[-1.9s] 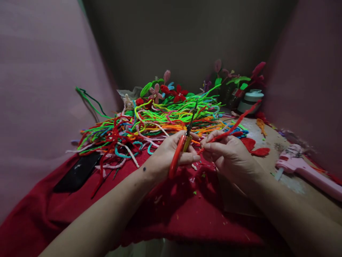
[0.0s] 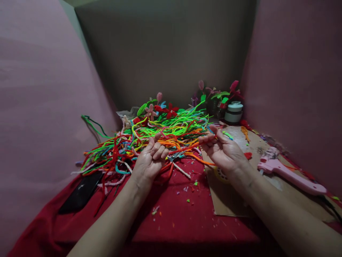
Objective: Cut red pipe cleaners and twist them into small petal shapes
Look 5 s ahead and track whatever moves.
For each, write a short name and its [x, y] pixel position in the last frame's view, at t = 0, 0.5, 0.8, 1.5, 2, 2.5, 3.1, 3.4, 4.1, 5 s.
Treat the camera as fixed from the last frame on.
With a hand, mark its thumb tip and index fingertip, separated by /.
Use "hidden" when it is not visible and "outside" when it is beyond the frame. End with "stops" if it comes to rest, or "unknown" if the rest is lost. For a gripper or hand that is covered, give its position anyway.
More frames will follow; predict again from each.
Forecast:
red pipe cleaner: [195, 142] [190, 142] [191, 143] [209, 143] [220, 147] [225, 148] [215, 144] [206, 148] [213, 138] [220, 135]
left hand: [153, 139]/[160, 133] [153, 140]/[156, 134] [151, 139]/[155, 134] [164, 140]/[169, 139] [179, 151]/[182, 152] [176, 147]/[172, 151] [182, 151]/[183, 161] [182, 152]/[184, 163] [163, 167]/[164, 165] [168, 160]/[175, 153]
right hand: [218, 130]/[214, 127] [220, 130]/[221, 129] [221, 130]/[219, 128] [199, 140]/[193, 138] [185, 155]/[183, 156] [187, 155]/[185, 157] [186, 156]/[185, 158] [188, 153]/[185, 157] [194, 147]/[195, 148] [198, 142]/[198, 144]

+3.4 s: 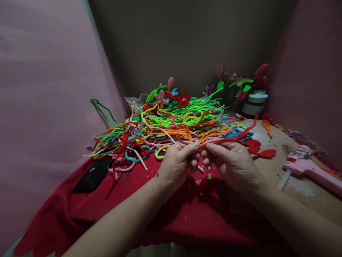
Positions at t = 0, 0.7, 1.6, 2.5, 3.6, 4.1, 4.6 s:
scissors with red and yellow handles: [161, 152] [179, 153] [186, 147] [192, 151] [193, 161] stops
red pipe cleaner: [230, 140] [238, 129] [247, 126] [245, 126] [241, 125] stops
left hand: [199, 142]/[200, 155] [173, 157]/[174, 155] [181, 151]/[188, 143] [182, 154]/[190, 147] [197, 171]/[198, 170] [192, 170]/[195, 167] [190, 167]/[194, 164]
right hand: [207, 144]/[203, 148] [214, 138]/[214, 140] [218, 132]/[217, 135] [218, 132]/[220, 136] [216, 138]/[216, 139] stops

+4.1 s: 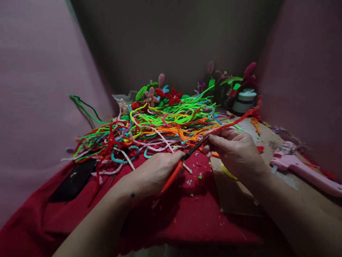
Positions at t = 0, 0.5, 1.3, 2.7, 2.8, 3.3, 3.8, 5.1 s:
scissors with red and yellow handles: [182, 161] [183, 159] [182, 151] [183, 151] [183, 151] [183, 152] [183, 152] [150, 172]
red pipe cleaner: [231, 124] [232, 124] [232, 123] [223, 133] [223, 133] [218, 134] [216, 135] [241, 138]
left hand: [182, 171]/[185, 168] [180, 168]/[185, 164] [175, 157]/[182, 148] [171, 156]/[177, 149] [171, 156]/[177, 149] [170, 157]/[177, 150] [169, 158]/[177, 149] [203, 138]/[199, 144]
right hand: [207, 136]/[207, 138] [207, 136]/[208, 139] [206, 134]/[208, 138] [205, 143]/[208, 144] [206, 144]/[209, 144] [208, 146]/[211, 145] [208, 147]/[212, 144] [206, 142]/[211, 138]

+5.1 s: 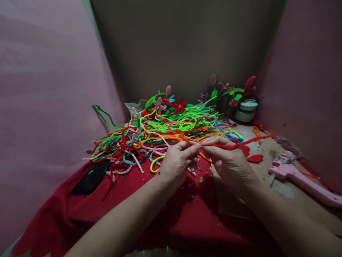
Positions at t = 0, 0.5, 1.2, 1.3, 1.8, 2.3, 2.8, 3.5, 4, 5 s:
red pipe cleaner: [235, 146] [224, 133] [198, 135] [198, 134] [191, 139] [195, 133] [190, 134] [185, 136] [186, 138] [191, 132]
left hand: [202, 145]/[200, 150] [201, 143]/[197, 148] [199, 140]/[193, 145] [202, 138]/[197, 144] [192, 129]/[187, 137] [198, 125]/[192, 130] [190, 123]/[184, 129] [185, 127]/[182, 131] [188, 130]/[185, 132] [200, 147]/[203, 142]
right hand: [205, 148]/[209, 145] [214, 135]/[211, 138] [208, 142]/[204, 135] [208, 143]/[203, 136] [203, 149]/[199, 149] [202, 144]/[199, 145] [200, 143]/[197, 143] [194, 147]/[196, 148] [191, 152]/[193, 150] [196, 147]/[195, 154]

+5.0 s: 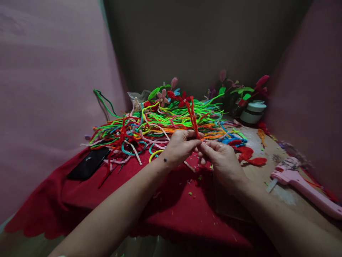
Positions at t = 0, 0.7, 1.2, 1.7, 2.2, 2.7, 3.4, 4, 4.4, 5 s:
red pipe cleaner: [195, 127] [195, 128] [200, 131] [195, 131] [196, 135] [197, 135] [199, 136] [207, 140] [196, 145] [201, 141]
left hand: [204, 143]/[207, 139] [197, 140]/[196, 137] [201, 140]/[199, 138] [205, 136]/[197, 142] [205, 140]/[197, 144] [203, 138]/[196, 140] [206, 139]/[199, 145] [201, 147]/[197, 150] [197, 153]/[190, 153] [204, 146]/[203, 148]
right hand: [199, 144]/[197, 151] [197, 148]/[199, 154] [200, 147]/[199, 150] [198, 147]/[203, 159] [201, 146]/[199, 148] [200, 147]/[199, 146] [202, 145]/[202, 146] [200, 151]/[205, 157] [199, 156]/[199, 164] [204, 147]/[206, 155]

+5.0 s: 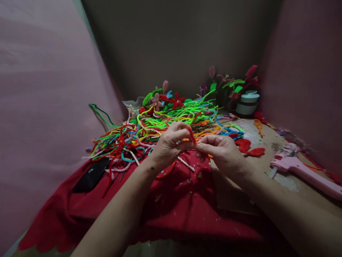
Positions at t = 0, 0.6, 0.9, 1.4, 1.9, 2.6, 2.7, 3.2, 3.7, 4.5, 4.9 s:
red pipe cleaner: [193, 139] [190, 138] [190, 139] [191, 143] [194, 147] [196, 156] [198, 157] [194, 159] [194, 160] [208, 148] [209, 146]
left hand: [197, 144]/[196, 146] [191, 138]/[185, 142] [190, 140]/[184, 145] [192, 142]/[188, 148] [196, 146]/[190, 151] [195, 142]/[192, 141] [197, 142]/[196, 143] [192, 142]/[191, 150] [196, 144]/[193, 150] [211, 161]/[205, 162] [202, 148]/[206, 143]
right hand: [196, 145]/[200, 153] [194, 145]/[197, 153] [195, 144]/[194, 151] [192, 147]/[193, 153] [193, 152]/[199, 156] [189, 151]/[192, 156] [189, 150]/[192, 156] [190, 157]/[192, 167] [189, 152]/[190, 159] [207, 135]/[214, 138] [207, 136]/[211, 134]

